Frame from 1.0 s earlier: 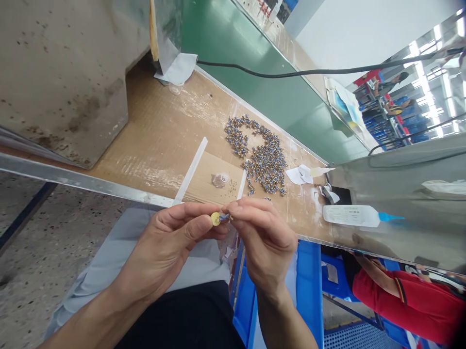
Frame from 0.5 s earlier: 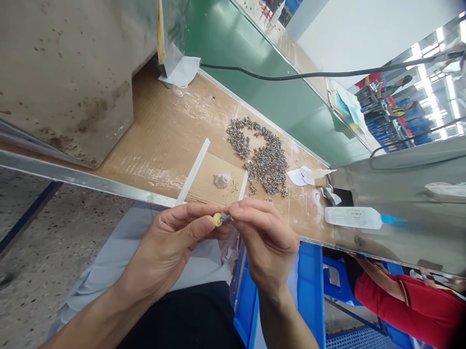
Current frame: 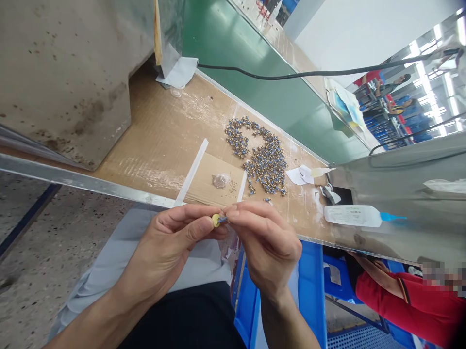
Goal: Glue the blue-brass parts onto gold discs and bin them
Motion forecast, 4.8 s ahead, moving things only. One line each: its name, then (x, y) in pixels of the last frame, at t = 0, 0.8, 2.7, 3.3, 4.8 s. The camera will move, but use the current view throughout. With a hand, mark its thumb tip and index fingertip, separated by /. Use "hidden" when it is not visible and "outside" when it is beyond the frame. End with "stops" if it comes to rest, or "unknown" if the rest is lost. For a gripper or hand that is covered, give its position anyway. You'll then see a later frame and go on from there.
gold disc: (216, 221) (220, 213) (221, 212) (225, 215) (237, 226)
small blue-brass part: (223, 219) (225, 215) (222, 217) (226, 225) (230, 227)
left hand: (220, 217)/(220, 211) (221, 213)/(220, 209) (223, 216)/(225, 214) (224, 218)/(223, 214) (239, 227)/(231, 233)
right hand: (235, 219)/(229, 218) (237, 220)/(231, 214) (227, 230)/(223, 225) (232, 220)/(230, 211) (236, 231)/(240, 220)

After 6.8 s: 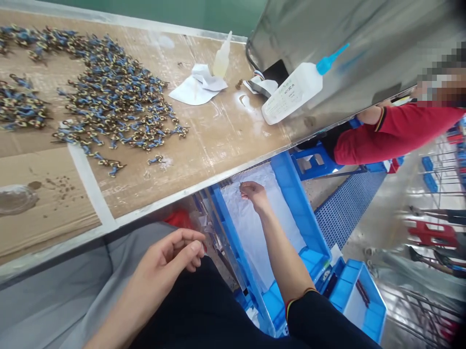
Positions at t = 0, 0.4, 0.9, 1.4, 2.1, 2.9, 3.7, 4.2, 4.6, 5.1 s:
small blue-brass part: (156, 160) (156, 160) (156, 160) (156, 160) (156, 160) hidden (122, 173) (125, 168) (130, 178) (127, 181)
left hand: (202, 238)/(205, 241) (192, 240)/(196, 243) (186, 240)/(190, 244) (184, 242)/(189, 245) (131, 277)/(149, 270) unknown
right hand: (238, 182)/(240, 185) (236, 180)/(237, 180) (235, 179)/(236, 180) (235, 178)/(236, 180) (154, 162)/(142, 162) unknown

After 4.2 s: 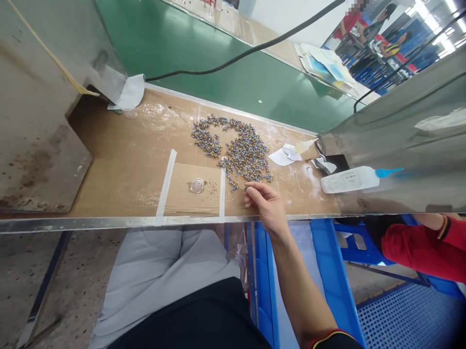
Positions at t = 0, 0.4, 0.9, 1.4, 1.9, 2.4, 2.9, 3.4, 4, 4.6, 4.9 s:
gold disc: hidden hidden (154, 232) (174, 224) (183, 228) (190, 237) (176, 241) (170, 219) (168, 214) stops
small blue-brass part: (245, 187) (241, 193) (239, 194) (220, 208) (185, 216) (192, 225) (207, 207) (208, 186) (200, 184) stops
right hand: (247, 189)/(245, 186) (242, 194)/(240, 192) (241, 195)/(237, 194) (217, 209)/(216, 202) (190, 221)/(180, 215) (196, 225)/(187, 221) (206, 208)/(204, 202) (211, 186)/(203, 184) (205, 181)/(193, 185) stops

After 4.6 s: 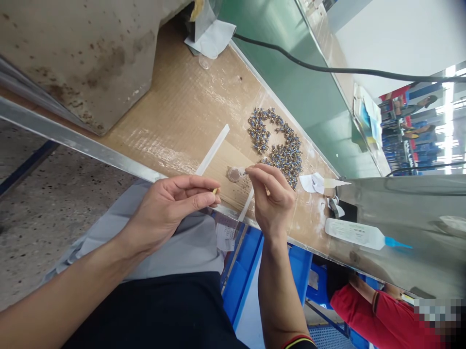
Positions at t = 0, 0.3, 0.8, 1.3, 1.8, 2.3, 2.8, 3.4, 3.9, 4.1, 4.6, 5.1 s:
gold disc: (216, 191) (215, 191) (215, 192) (216, 191) (220, 197) (235, 210) (236, 213) (237, 214) (236, 213) (237, 213) (242, 211) (245, 208)
small blue-brass part: (243, 174) (244, 174) (249, 173) (252, 174) (266, 182) (250, 211) (245, 213) stops
left hand: (220, 195)/(219, 185) (220, 196)/(218, 185) (221, 196)/(218, 186) (222, 195)/(219, 186) (224, 200)/(222, 191) (239, 211)/(236, 201) (238, 211)/(237, 204) (242, 212)/(239, 206) (244, 210)/(240, 207) (244, 210)/(240, 208) (249, 211)/(238, 213) (245, 214)/(239, 205)
right hand: (257, 174)/(244, 173) (258, 175)/(244, 173) (261, 173)/(250, 171) (262, 175)/(254, 170) (271, 186)/(268, 181) (258, 212)/(261, 212) (251, 213)/(258, 215) (250, 214)/(256, 215) (252, 215)/(253, 215) (254, 215)/(254, 215) (256, 220)/(259, 219) (254, 227)/(259, 224)

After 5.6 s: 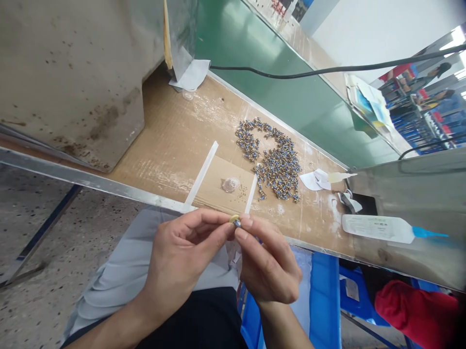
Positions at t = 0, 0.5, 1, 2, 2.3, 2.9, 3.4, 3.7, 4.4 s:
gold disc: (234, 219) (232, 220) (234, 223) (240, 223) (260, 242) (301, 266) hidden hidden hidden
small blue-brass part: (237, 224) (234, 226) (237, 234) (239, 230) (255, 239) (302, 263) hidden hidden hidden
left hand: (242, 225)/(236, 222) (235, 226)/(233, 228) (227, 227)/(235, 229) (244, 226)/(238, 230) (265, 246)/(252, 252) (298, 284)/(289, 290) (276, 274)/(265, 275) (274, 270)/(263, 271) (270, 262)/(261, 269)
right hand: (241, 238)/(240, 235) (238, 240)/(236, 238) (238, 226)/(237, 222) (243, 228)/(244, 218) (260, 248)/(260, 236) (301, 268)/(293, 265) (284, 244)/(284, 246) (283, 243)/(284, 244) (328, 258)/(314, 256)

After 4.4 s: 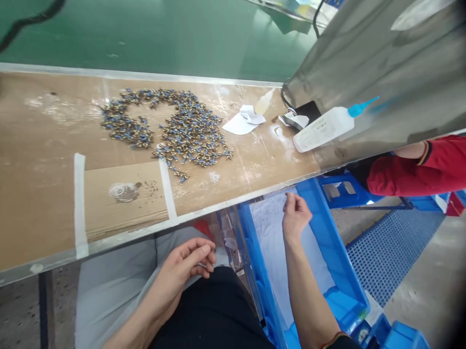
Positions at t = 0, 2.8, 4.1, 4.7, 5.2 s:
gold disc: hidden hidden (92, 260) (96, 260) (80, 272)
small blue-brass part: hidden (149, 206) (88, 253) (90, 250) (107, 234)
right hand: (290, 191)/(283, 195) (152, 211)/(151, 204) (101, 254)/(86, 254) (81, 261)/(106, 240) (102, 240)/(117, 226)

